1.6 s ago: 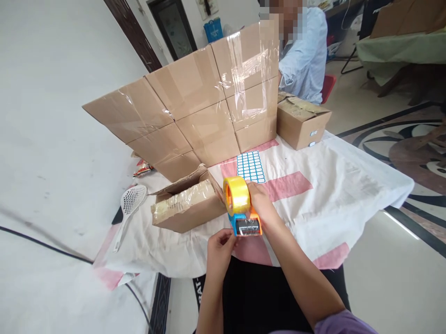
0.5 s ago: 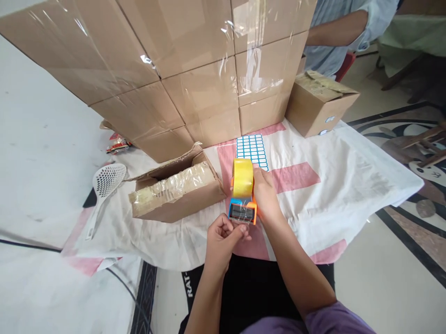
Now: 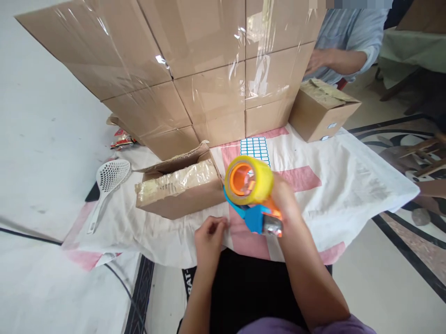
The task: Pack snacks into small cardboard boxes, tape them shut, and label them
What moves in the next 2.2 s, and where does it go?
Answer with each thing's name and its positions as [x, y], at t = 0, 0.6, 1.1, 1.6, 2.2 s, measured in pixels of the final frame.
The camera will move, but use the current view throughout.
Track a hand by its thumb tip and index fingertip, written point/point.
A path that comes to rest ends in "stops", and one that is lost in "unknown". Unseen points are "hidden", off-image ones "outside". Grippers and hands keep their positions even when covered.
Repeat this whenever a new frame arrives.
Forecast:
tape dispenser with yellow roll: [252, 195] [287, 161] stops
small cardboard box: [179, 186] [179, 186] [179, 186] [186, 190] [192, 188]
strip of clear tape: hidden [197, 209] [206, 230] [196, 201] [177, 173]
left hand: [227, 223]/[226, 229] [200, 215]/[187, 202] [206, 232]/[197, 219] [167, 208]/[164, 192] [189, 196]/[181, 174]
right hand: [265, 167]/[261, 180] [296, 141]/[294, 146] [207, 229]/[212, 239] [200, 188]/[210, 197] [183, 173]/[187, 176]

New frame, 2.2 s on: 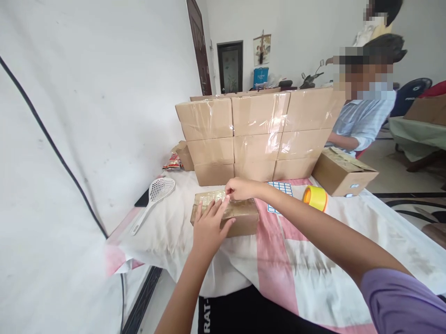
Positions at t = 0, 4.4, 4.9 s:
small cardboard box: [226, 213] [223, 215] [399, 267]
left hand: [231, 217]/[229, 198] [195, 213]/[200, 208] [261, 212]/[261, 200]
right hand: [229, 197]/[232, 200] [248, 233]/[252, 191] [408, 297]/[442, 273]

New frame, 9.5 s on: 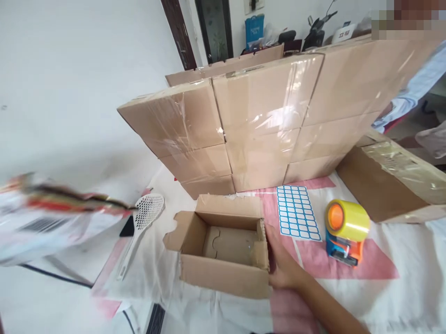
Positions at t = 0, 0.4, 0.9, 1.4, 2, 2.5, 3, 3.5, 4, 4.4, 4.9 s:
tape dispenser with yellow roll: [346, 231] [346, 231] [346, 231] [346, 231] [346, 231] [346, 231] [346, 231] [337, 232] [346, 238] [354, 279] [352, 294]
small cardboard box: [223, 247] [223, 264] [222, 251] [226, 253] [232, 259] [250, 284] [263, 296] [263, 291] [267, 291] outside outside
red and white snack bag: hidden [170, 241] [236, 252] [236, 251] [237, 259] [237, 259] hidden hidden hidden hidden hidden
right hand: [257, 274]/[263, 221] [256, 279]/[262, 226] [257, 280]/[266, 227] [263, 278]/[264, 231] [289, 272]/[279, 231] [287, 270]/[272, 244] [304, 255]/[289, 248] [366, 228]/[365, 228] [367, 237]/[349, 224] [438, 293]/[386, 293] outside

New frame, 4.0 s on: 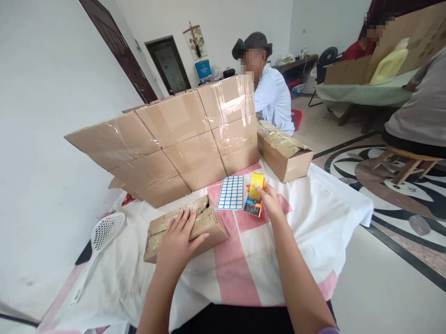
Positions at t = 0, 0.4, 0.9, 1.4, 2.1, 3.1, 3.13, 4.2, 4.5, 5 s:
tape dispenser with yellow roll: [256, 194] [238, 206] [237, 214] [250, 221] [244, 240] [235, 227] [234, 227] [253, 222] [253, 222] [245, 238]
small cardboard box: [185, 231] [181, 233] [177, 235] stops
left hand: [205, 232]/[195, 213] [211, 226]/[209, 215] [239, 253]/[244, 258] [245, 268]/[244, 293] [243, 265]/[242, 276] [234, 270]/[232, 280] [234, 270]/[231, 280] [238, 282]/[236, 288] [246, 286]/[244, 296] [248, 274]/[247, 284]
right hand: [254, 185]/[251, 183] [248, 187]/[242, 202] [251, 210]/[248, 225] [265, 200]/[260, 219] [249, 205]/[242, 218] [245, 212]/[233, 208] [244, 214]/[232, 209] [264, 218]/[254, 215] [266, 214]/[255, 212] [255, 214]/[242, 214]

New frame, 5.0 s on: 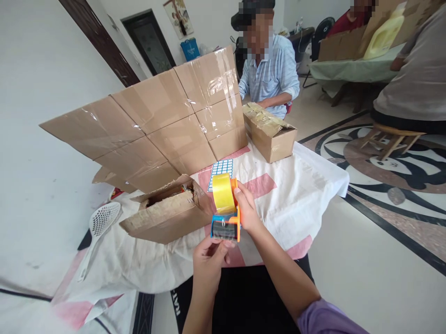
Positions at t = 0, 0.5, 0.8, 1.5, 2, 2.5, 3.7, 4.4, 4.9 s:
tape dispenser with yellow roll: [225, 208] [245, 200] [252, 176] [228, 184] stops
small cardboard box: [167, 212] [167, 212] [167, 212] [167, 212] [167, 212] [170, 213] [176, 214] [170, 213] [156, 211]
sheet of blue-bordered labels: [220, 172] [220, 172] [220, 172] [220, 172] [220, 172] [220, 172] [220, 172] [220, 172] [200, 177]
strip of clear tape: [224, 242] [226, 250] [198, 232] [187, 243] [183, 253] [159, 214] [169, 197] hidden hidden
left hand: [229, 238]/[229, 247] [229, 241]/[229, 252] [199, 232]/[201, 232] [185, 241]/[189, 242] [182, 246]/[188, 242] [143, 214]/[135, 200] [177, 219]/[174, 204] [173, 215]/[170, 202] [189, 214]/[195, 206]
right hand: [234, 187]/[224, 189] [252, 175]/[241, 184] [257, 170]/[253, 168] [190, 232]/[187, 239] [179, 246]/[178, 255] [159, 209]/[164, 215] [175, 196]/[175, 197] [224, 159]/[226, 158] [218, 167]/[222, 162]

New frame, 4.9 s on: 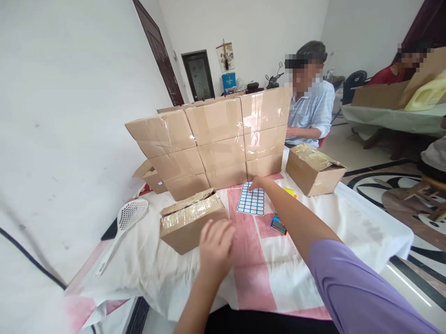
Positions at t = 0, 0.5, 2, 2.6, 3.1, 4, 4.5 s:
sheet of blue-bordered labels: [251, 199] [243, 203] [260, 274] [255, 266] [256, 259] [252, 197] [252, 197]
small blue-bordered label sticker: hidden hidden hidden [250, 233] [227, 230] [213, 230] [230, 204]
left hand: [230, 235]/[236, 227] [246, 236]/[253, 234] [257, 245]/[261, 233] [251, 240]/[251, 237] [224, 235]/[227, 236] [211, 231]/[216, 234] [197, 223]/[195, 205]
right hand: [249, 189]/[253, 185] [245, 185]/[247, 183] [267, 242]/[261, 256] [263, 237]/[261, 252] [261, 227]/[268, 242] [213, 234]/[215, 230] [234, 203]/[231, 207]

